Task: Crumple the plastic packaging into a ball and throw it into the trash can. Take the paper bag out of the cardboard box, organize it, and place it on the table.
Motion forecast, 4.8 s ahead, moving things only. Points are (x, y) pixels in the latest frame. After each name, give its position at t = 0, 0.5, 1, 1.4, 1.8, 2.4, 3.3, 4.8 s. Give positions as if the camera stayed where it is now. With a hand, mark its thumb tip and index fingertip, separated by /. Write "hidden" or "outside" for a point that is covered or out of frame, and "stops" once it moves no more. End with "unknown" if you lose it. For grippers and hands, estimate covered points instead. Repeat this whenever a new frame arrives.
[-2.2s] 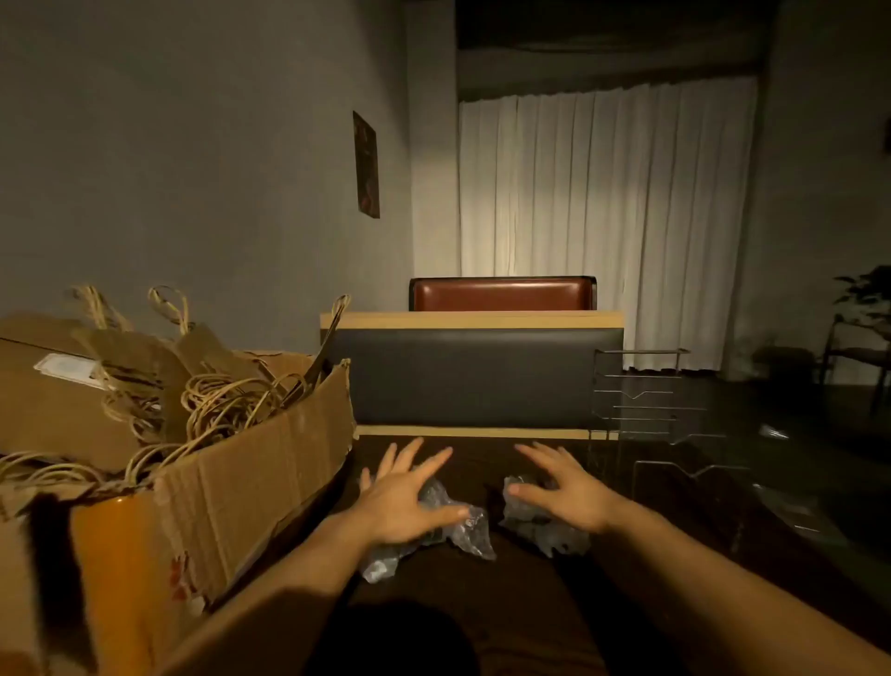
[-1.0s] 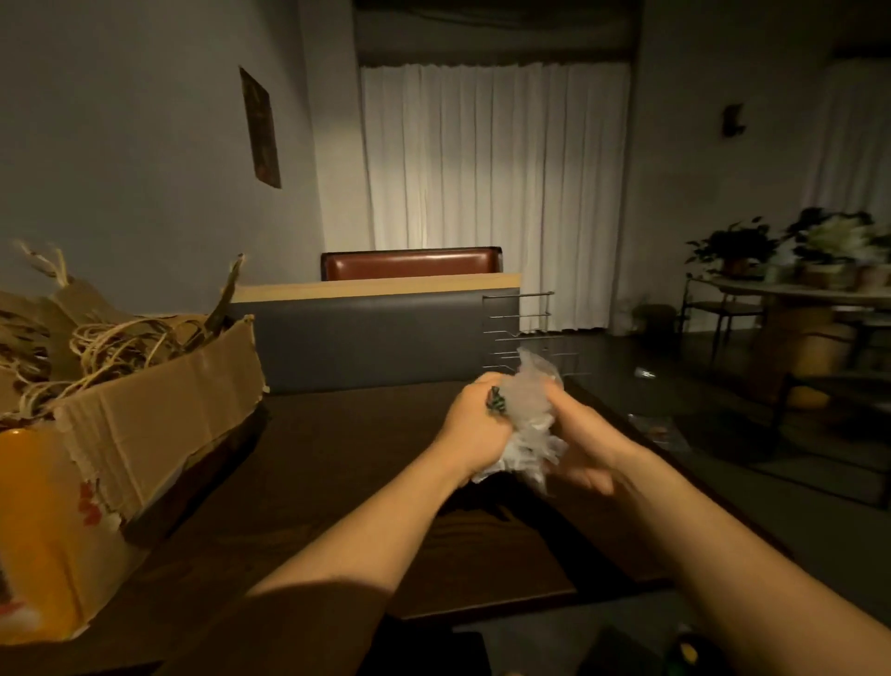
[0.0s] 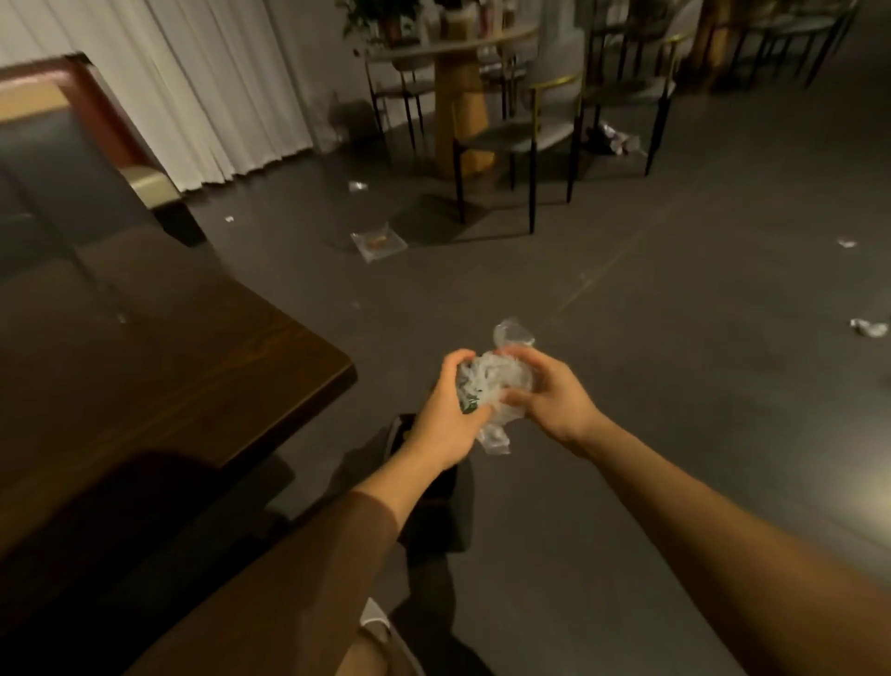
crumpled clear plastic packaging: (494, 383) (418, 449) (421, 462) (426, 486) hidden hidden hidden hidden
left hand: (487, 404)/(474, 351) (425, 489)/(413, 447) (437, 459)/(423, 410) (472, 345)/(458, 237) unknown
right hand: (500, 398)/(492, 356) (418, 472)/(413, 457) (433, 459)/(421, 421) (458, 346)/(446, 258) unknown

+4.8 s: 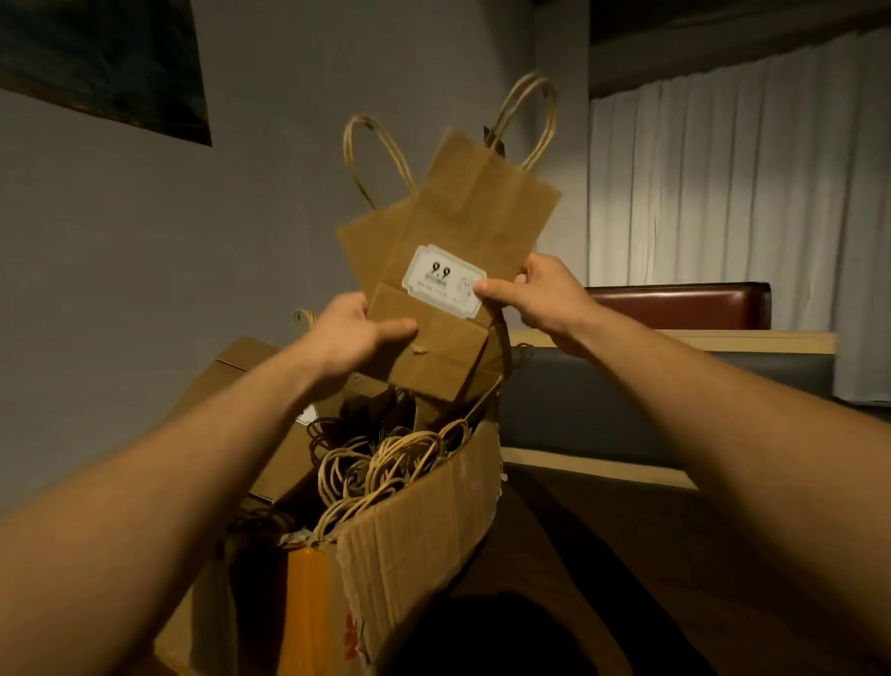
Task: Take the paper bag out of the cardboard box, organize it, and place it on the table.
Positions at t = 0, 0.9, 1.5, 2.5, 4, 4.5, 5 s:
stack of small brown paper bags: (452, 272) (646, 391) (580, 367) (722, 568) (718, 556) (769, 564) (803, 581)
left hand: (416, 325)/(415, 318) (497, 406)/(475, 365) (481, 283)/(479, 277) (606, 537)/(601, 511) (692, 645)/(662, 566) (731, 603)/(745, 592) (692, 495)/(669, 432)
right hand: (477, 284)/(484, 274) (667, 410)/(655, 377) (596, 381)/(586, 352) (777, 567)/(761, 541) (745, 627)/(748, 572) (799, 617)/(785, 584) (686, 497)/(684, 441)

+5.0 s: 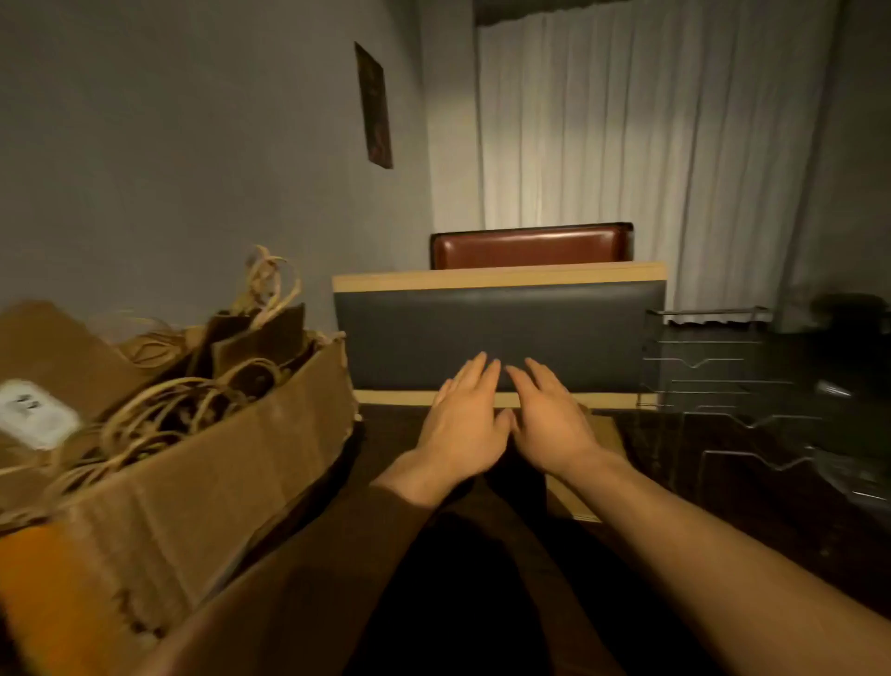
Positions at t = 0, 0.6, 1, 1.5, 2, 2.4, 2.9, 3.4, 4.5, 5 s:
stack of small brown paper bags: (258, 342) (260, 347) (269, 330) (203, 310) (175, 329) (134, 332) (17, 294) (134, 336) outside (272, 176)
large brown paper bag: hidden hidden hidden hidden hidden hidden (150, 318) hidden (98, 181) outside
left hand: (507, 408)/(493, 353) (182, 358)/(206, 361) (199, 348)/(205, 355) (90, 287)/(103, 313) (54, 279)/(84, 315) (27, 281)/(38, 324) outside outside outside (125, 85)/(136, 73)
right hand: (507, 411)/(509, 360) (242, 345)/(211, 328) (250, 295)/(245, 283) (179, 258)/(178, 243) (124, 265)/(115, 245) (140, 288)/(96, 284) (90, 399)/(127, 415) (158, 318)/(153, 266) (230, 367)/(196, 376) (230, 128)/(288, 145)

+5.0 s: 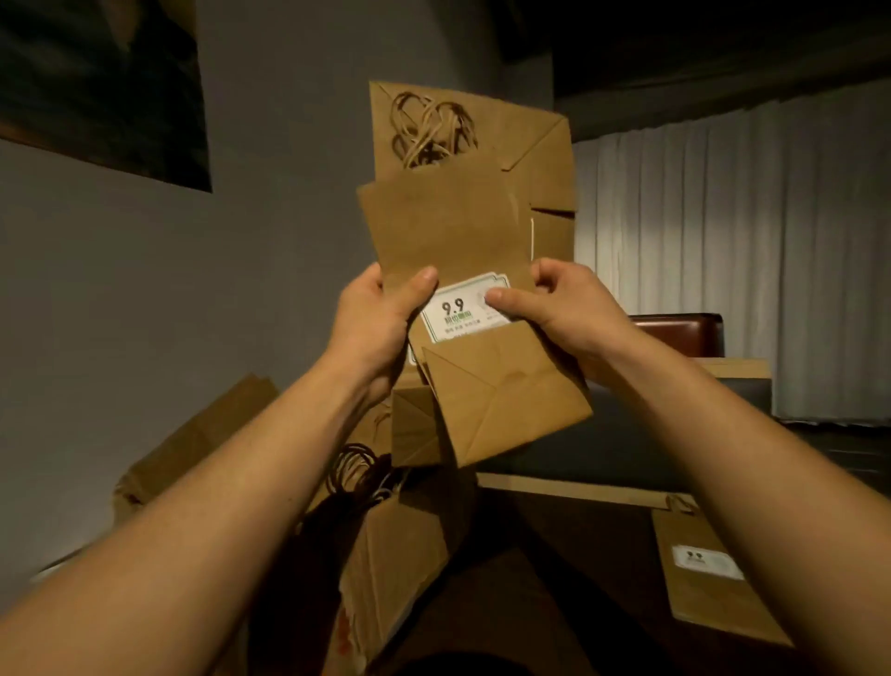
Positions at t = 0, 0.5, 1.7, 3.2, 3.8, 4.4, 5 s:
stack of small brown paper bags: (466, 307) (598, 633) (752, 644) (726, 623) (695, 561) (701, 553) (712, 573)
large brown paper bag: (508, 167) outside outside (544, 631) (544, 631) (544, 631) (560, 647)
left hand: (435, 275)/(432, 264) (540, 604)/(542, 595) (524, 642)/(519, 663) (637, 587)/(629, 574) (679, 591)/(678, 578) (693, 570)/(680, 542) (573, 551)/(545, 522)
right hand: (486, 295)/(506, 299) (620, 629)/(617, 620) (752, 636)/(731, 600) (751, 618)/(741, 584) (739, 585)/(745, 568) (733, 555)/(737, 552) (638, 588)/(626, 577)

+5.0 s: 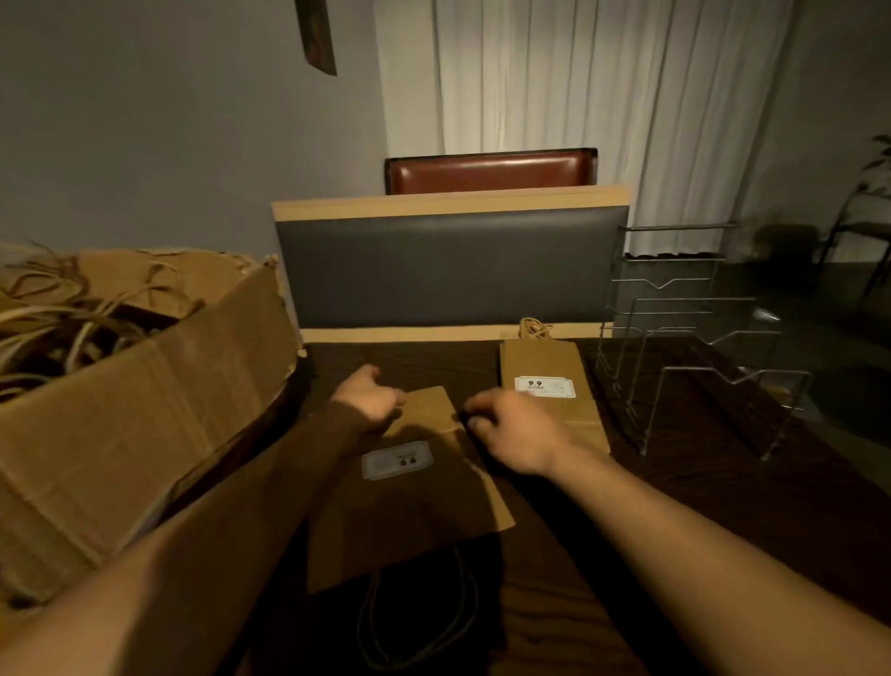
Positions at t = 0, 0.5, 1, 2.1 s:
large brown paper bag: (404, 485) (377, 548) (469, 609) (728, 559)
left hand: (404, 400)/(380, 372) (316, 518)/(321, 489) (489, 672)/(468, 619) (814, 638)/(762, 558)
right hand: (469, 426)/(460, 416) (395, 651)/(396, 625) outside/(469, 602) (800, 562)/(769, 549)

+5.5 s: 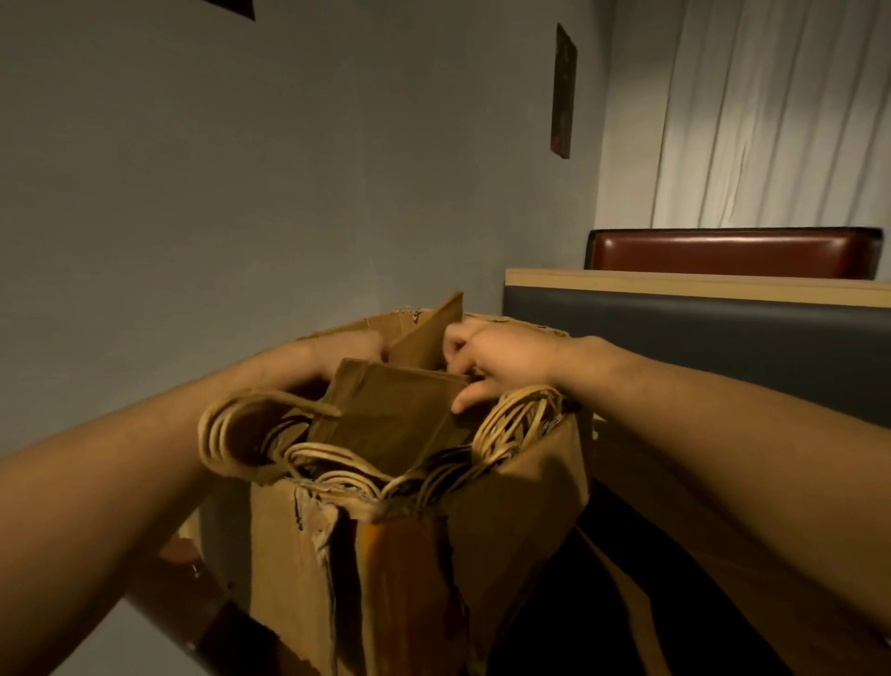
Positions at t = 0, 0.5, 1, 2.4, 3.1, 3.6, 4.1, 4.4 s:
stack of small brown paper bags: (394, 411) (381, 391) (423, 315) outside outside outside outside outside
large brown paper bag: (429, 337) (405, 276) (430, 177) outside stops
right hand: (448, 405)/(454, 398) (429, 357)/(428, 343) (482, 272)/(470, 244) outside outside outside outside outside

